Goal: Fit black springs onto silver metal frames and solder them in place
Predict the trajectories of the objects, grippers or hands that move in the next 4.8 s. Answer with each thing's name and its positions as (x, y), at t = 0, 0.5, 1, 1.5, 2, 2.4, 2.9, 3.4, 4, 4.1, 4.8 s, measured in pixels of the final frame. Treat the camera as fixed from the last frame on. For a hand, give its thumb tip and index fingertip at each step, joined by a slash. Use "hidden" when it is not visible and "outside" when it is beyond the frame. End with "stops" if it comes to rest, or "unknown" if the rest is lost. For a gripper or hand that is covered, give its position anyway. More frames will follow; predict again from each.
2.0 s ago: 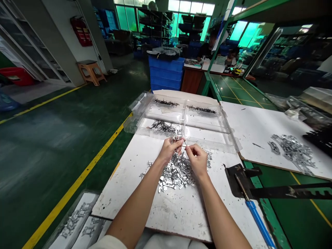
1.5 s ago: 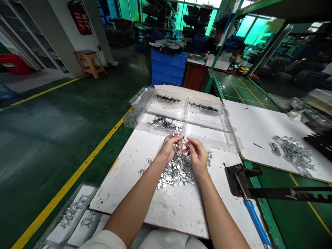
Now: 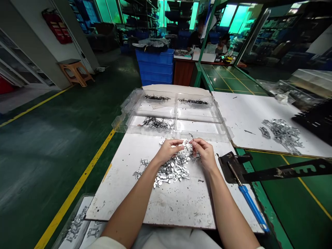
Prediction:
silver metal frame: (185, 145) (181, 143) (180, 144) (182, 139) (180, 140) (181, 140) (181, 140) (180, 141) (181, 142) (181, 142) (177, 142)
small black spring: (192, 137) (192, 138) (186, 144) (194, 139) (186, 142) (184, 141) (185, 140) hidden hidden hidden hidden
left hand: (186, 146)/(187, 142) (185, 146)/(181, 141) (186, 147)/(182, 144) (183, 141)/(183, 138) (183, 141)/(182, 136) (184, 142)/(183, 137) (183, 142)/(182, 137) (183, 141)/(182, 137) (184, 143)/(184, 140) (184, 143)/(183, 141) (181, 139)/(178, 137)
right hand: (193, 142)/(190, 143) (195, 142)/(192, 141) (188, 146)/(187, 147) (195, 142)/(194, 144) (187, 143)/(187, 145) (186, 143)/(186, 145) (186, 144)/(186, 146) (185, 145)/(185, 146) (184, 145)/(185, 148) (184, 146)/(184, 148) (181, 149)/(185, 150)

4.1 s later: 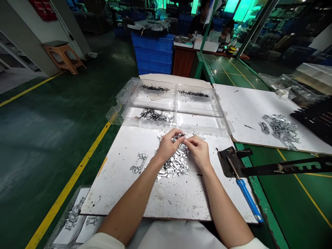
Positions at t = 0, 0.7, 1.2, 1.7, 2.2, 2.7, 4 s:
silver metal frame: (181, 136) (177, 136) (181, 136) (188, 137) (197, 137) (198, 138) (192, 133)
left hand: (185, 137)/(183, 135) (182, 133)/(179, 131) (184, 137)/(183, 133) (186, 139)/(187, 131) (192, 139)/(197, 134) (196, 141)/(195, 134) (173, 126)/(168, 120)
right hand: (184, 140)/(184, 143) (181, 144)/(185, 144) (182, 145)/(189, 149) (188, 142)/(193, 139) (197, 141)/(198, 144) (193, 142)/(200, 137) (199, 136)/(201, 139)

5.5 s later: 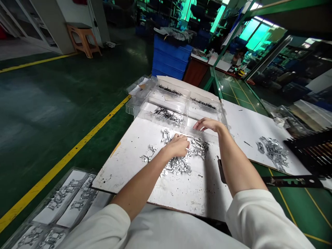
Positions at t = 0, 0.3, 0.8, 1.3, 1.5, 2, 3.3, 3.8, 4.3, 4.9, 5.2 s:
small black spring: hidden hidden (205, 121) (219, 136) (223, 137) (223, 138) (228, 140) (200, 138) (200, 138) (196, 130) (194, 128)
silver metal frame: hidden hidden hidden hidden hidden (199, 142) (193, 134) (192, 135) (195, 137) (190, 130) (188, 130)
silver metal frame: hidden hidden hidden hidden hidden hidden hidden hidden hidden (201, 142) (211, 139)
left hand: (187, 150)/(188, 149) (180, 150)/(183, 150) (199, 156)/(198, 149) (198, 165)/(193, 162) (198, 164)/(195, 162) (205, 142)/(201, 143) (200, 136)/(195, 138) (196, 141)/(191, 133) (202, 143)/(197, 140) (196, 136)/(191, 135) (195, 135)/(189, 134)
right hand: (197, 130)/(195, 129) (199, 131)/(199, 129) (205, 124)/(207, 124) (219, 137)/(219, 138) (224, 139)/(223, 140) (224, 139)/(222, 140) (225, 141)/(226, 145) (200, 140)/(199, 143) (205, 138)/(201, 138) (204, 145)/(207, 146) (216, 141)/(218, 144)

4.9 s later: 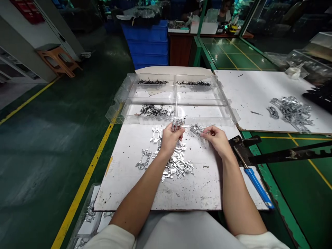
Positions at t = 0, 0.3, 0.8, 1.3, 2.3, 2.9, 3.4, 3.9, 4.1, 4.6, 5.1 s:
small black spring: (184, 120) (182, 120) (189, 123) (195, 128) hidden hidden hidden hidden hidden hidden hidden
silver metal frame: (178, 123) (175, 123) (182, 128) (187, 130) (185, 128) (180, 126) (177, 123) (182, 126) (184, 127) stops
silver metal frame: (197, 130) (206, 124) (199, 132) hidden hidden hidden hidden hidden hidden hidden hidden
left hand: (186, 128)/(181, 128) (184, 127)/(179, 128) (191, 131)/(186, 131) (195, 135)/(188, 134) (194, 133)/(187, 127) (190, 131)/(184, 127) (181, 122)/(183, 126) unknown
right hand: (201, 133)/(204, 133) (212, 125)/(216, 127) (205, 129)/(205, 129) (193, 132)/(194, 133) (196, 131)/(200, 131) (195, 134)/(194, 135) (193, 132)/(194, 133) (190, 131)/(191, 132) stops

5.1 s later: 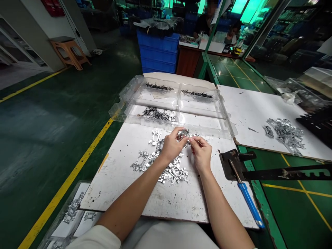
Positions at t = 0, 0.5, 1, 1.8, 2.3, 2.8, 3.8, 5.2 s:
silver metal frame: (184, 135) (180, 133) (178, 132) (180, 133) (185, 137) (190, 138) (187, 136) (159, 127)
left hand: (190, 138)/(187, 130) (186, 132)/(183, 131) (184, 130)/(180, 128) (186, 132)/(184, 131) (191, 137)/(189, 134) (191, 142)/(196, 134) (191, 139)/(190, 133) (165, 132)/(164, 129)
right hand: (190, 138)/(191, 140) (188, 139)/(187, 138) (186, 141)/(189, 141) (185, 143)/(188, 143) (187, 146)/(193, 150) (191, 143)/(196, 142) (190, 144)/(193, 143) (169, 114)/(168, 113)

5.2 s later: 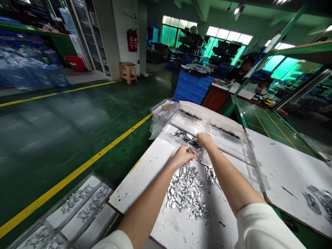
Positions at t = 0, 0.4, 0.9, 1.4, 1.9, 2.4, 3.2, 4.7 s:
silver metal frame: (192, 150) (198, 155) (209, 162) (209, 160) (210, 161) (211, 164) stops
small black spring: hidden (210, 147) (217, 167) (213, 164) (213, 166) (214, 169) hidden hidden
left hand: (197, 157)/(196, 154) (202, 156)/(201, 155) (210, 164)/(209, 160) (214, 161)/(211, 158) (215, 164)/(214, 160) (216, 166)/(215, 163) (216, 162)/(212, 159) (218, 164)/(213, 161)
right hand: (198, 141)/(197, 139) (210, 148)/(211, 148) (218, 169)/(217, 170) (214, 168)/(212, 169) (214, 170)/(212, 170) (215, 173)/(213, 172) (212, 173)/(214, 172) (215, 174)/(214, 179)

